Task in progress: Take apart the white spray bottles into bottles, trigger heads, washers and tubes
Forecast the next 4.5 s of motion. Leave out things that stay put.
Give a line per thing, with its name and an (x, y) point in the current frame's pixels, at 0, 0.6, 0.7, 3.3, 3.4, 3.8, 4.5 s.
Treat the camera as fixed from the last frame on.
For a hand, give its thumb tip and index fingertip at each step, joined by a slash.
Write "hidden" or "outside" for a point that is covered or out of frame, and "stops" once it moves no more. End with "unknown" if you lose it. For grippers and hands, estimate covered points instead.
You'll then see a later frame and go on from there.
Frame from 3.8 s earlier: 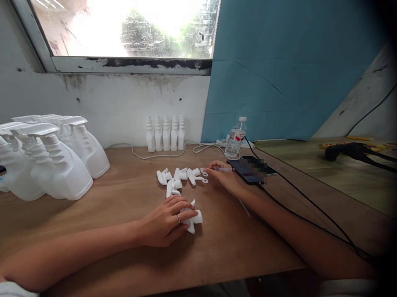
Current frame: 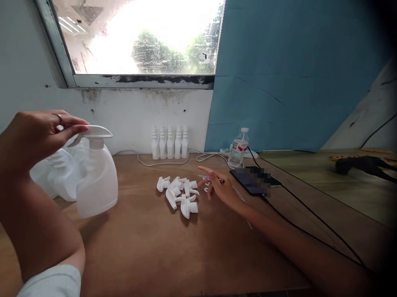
small clear-handled screwdriver: (215, 179) (172, 171) (171, 169) (197, 166) (197, 167) (203, 140) (216, 122)
white plastic bottle: (94, 186) (126, 213) (124, 215) (134, 161) (135, 160) (140, 168) (138, 164)
white trigger head: (93, 149) (157, 177) (162, 184) (187, 152) (188, 152) (191, 161) (216, 139)
right hand: (207, 171)/(198, 170) (146, 208)/(147, 173) (148, 208)/(152, 182) (189, 162)/(190, 168) (188, 162)/(188, 168) (195, 147)/(190, 140) (213, 143)/(210, 139)

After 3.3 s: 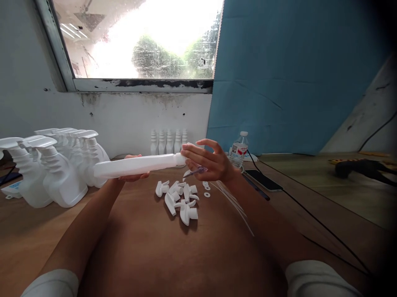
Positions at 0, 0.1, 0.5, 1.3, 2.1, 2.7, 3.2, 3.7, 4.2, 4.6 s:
small clear-handled screwdriver: (197, 172) (197, 172) (203, 144) (215, 126) (304, 90) (292, 97) (288, 97) (194, 169) (182, 205) (184, 215)
white plastic bottle: (132, 167) (133, 165) (138, 174) (136, 169) (141, 147) (148, 146) stops
white trigger head: (187, 157) (187, 157) (191, 166) (216, 144) (273, 124) (268, 128) (263, 126) (189, 194) (171, 231) (168, 230)
thin white dip tube: hidden hidden hidden (185, 142) (251, 75) (247, 75) (253, 65) (208, 157) (222, 212) (253, 249)
right hand: (189, 167)/(190, 174) (188, 167)/(188, 173) (194, 151)/(189, 145) (213, 147)/(209, 143) (267, 118)/(270, 106) (265, 120)/(265, 111) (261, 117)/(263, 114) (187, 181)/(194, 182) (182, 228)/(187, 232) (187, 230)/(194, 231)

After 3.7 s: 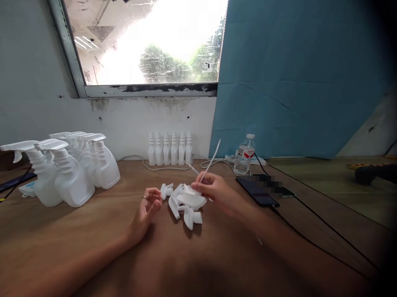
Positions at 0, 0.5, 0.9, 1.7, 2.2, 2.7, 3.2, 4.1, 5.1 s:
small clear-handled screwdriver: (197, 172) (185, 209) (187, 219) hidden hidden (229, 187) (211, 220) (205, 230) (206, 240)
white trigger head: (192, 197) (173, 235) (171, 234) (166, 215) (166, 214) (166, 214) (166, 214) (168, 216) (168, 222)
thin white dip tube: (212, 161) (226, 217) (260, 258) (262, 204) (251, 209) hidden hidden hidden hidden
left hand: (159, 201)/(161, 196) (181, 224)/(175, 224) (180, 222)/(176, 222) (167, 208)/(170, 208) (166, 207)/(169, 205) (167, 204)/(167, 208) (169, 206)/(168, 208) (171, 212)/(168, 214) (173, 215)/(170, 216)
right hand: (190, 185)/(198, 186) (185, 232)/(190, 237) (190, 234)/(197, 236) (229, 184)/(228, 182) (237, 179)/(231, 176) (218, 184)/(225, 183) (200, 216)/(197, 217) (193, 226)/(195, 235) (194, 232)/(202, 243)

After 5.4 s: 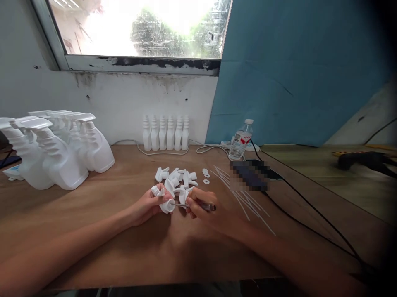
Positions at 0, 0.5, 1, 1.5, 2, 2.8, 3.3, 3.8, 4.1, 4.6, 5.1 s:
small clear-handled screwdriver: (200, 205) (194, 195) (193, 194) (192, 220) (195, 227) (217, 179) (220, 175) stops
white trigger head: (165, 201) (163, 200) (161, 195) (162, 196) (163, 197) (158, 190) (161, 196) stops
small white washer: hidden hidden (165, 193) (167, 195) (169, 195) (202, 162) (202, 174) stops
left hand: (170, 195)/(166, 196) (168, 194)/(164, 194) (165, 189)/(163, 191) (166, 186)/(167, 190) (165, 186)/(168, 190) (161, 184)/(160, 182) (166, 192)/(162, 185) (164, 189)/(162, 183) (163, 187)/(162, 184) (130, 119)/(125, 114) (82, 119)/(74, 115)
right hand: (187, 199)/(195, 210) (184, 191)/(184, 200) (188, 189)/(183, 199) (181, 217)/(169, 210) (179, 218)/(171, 209) (209, 173)/(201, 168) (211, 170)/(207, 170) (206, 172)/(208, 179) (207, 171)/(208, 177) stops

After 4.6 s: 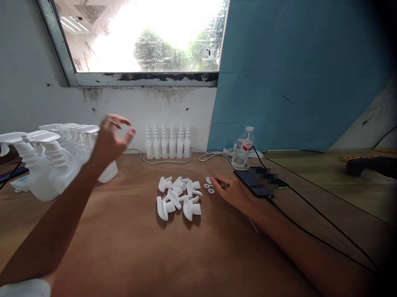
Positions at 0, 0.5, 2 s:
small clear-handled screwdriver: (223, 184) (222, 186) (223, 138)
white plastic bottle: (107, 169) (103, 160) (166, 166)
white trigger head: (89, 130) (90, 131) (208, 139)
left hand: (134, 133)/(129, 127) (88, 132)/(81, 128) (159, 172)/(160, 165)
right hand: (212, 180)/(213, 186) (211, 180)/(211, 185) (199, 145)/(201, 142)

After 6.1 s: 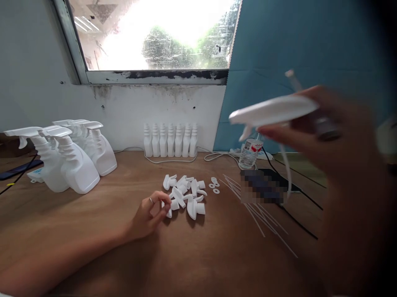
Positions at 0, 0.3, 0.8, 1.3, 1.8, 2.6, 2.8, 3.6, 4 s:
small clear-handled screwdriver: (313, 109) (201, 211) (200, 208) (202, 215) (216, 221) (234, 172) (222, 189) (207, 232) (208, 231)
white trigger head: (273, 113) (189, 219) (183, 219) (181, 221) (175, 223) (167, 218) (165, 218) (174, 223) (174, 220)
thin white dip tube: (288, 172) (261, 207) (222, 194) (221, 190) (234, 188) (257, 210) (260, 207) stops
left hand: (167, 207)/(169, 204) (177, 237)/(176, 206) (181, 231)/(183, 219) (186, 231)/(180, 214) (185, 223)/(188, 219) (167, 195)/(173, 212) (170, 201)/(169, 213) (177, 203)/(177, 217) (177, 204)/(176, 213)
right hand: (260, 132)/(271, 113) (194, 232)/(183, 213) (189, 225)/(188, 212) (196, 221)/(195, 222) (197, 219)/(215, 221) (226, 165)/(222, 165) (211, 185)/(202, 185) (204, 235)/(200, 239) (201, 230)/(198, 237)

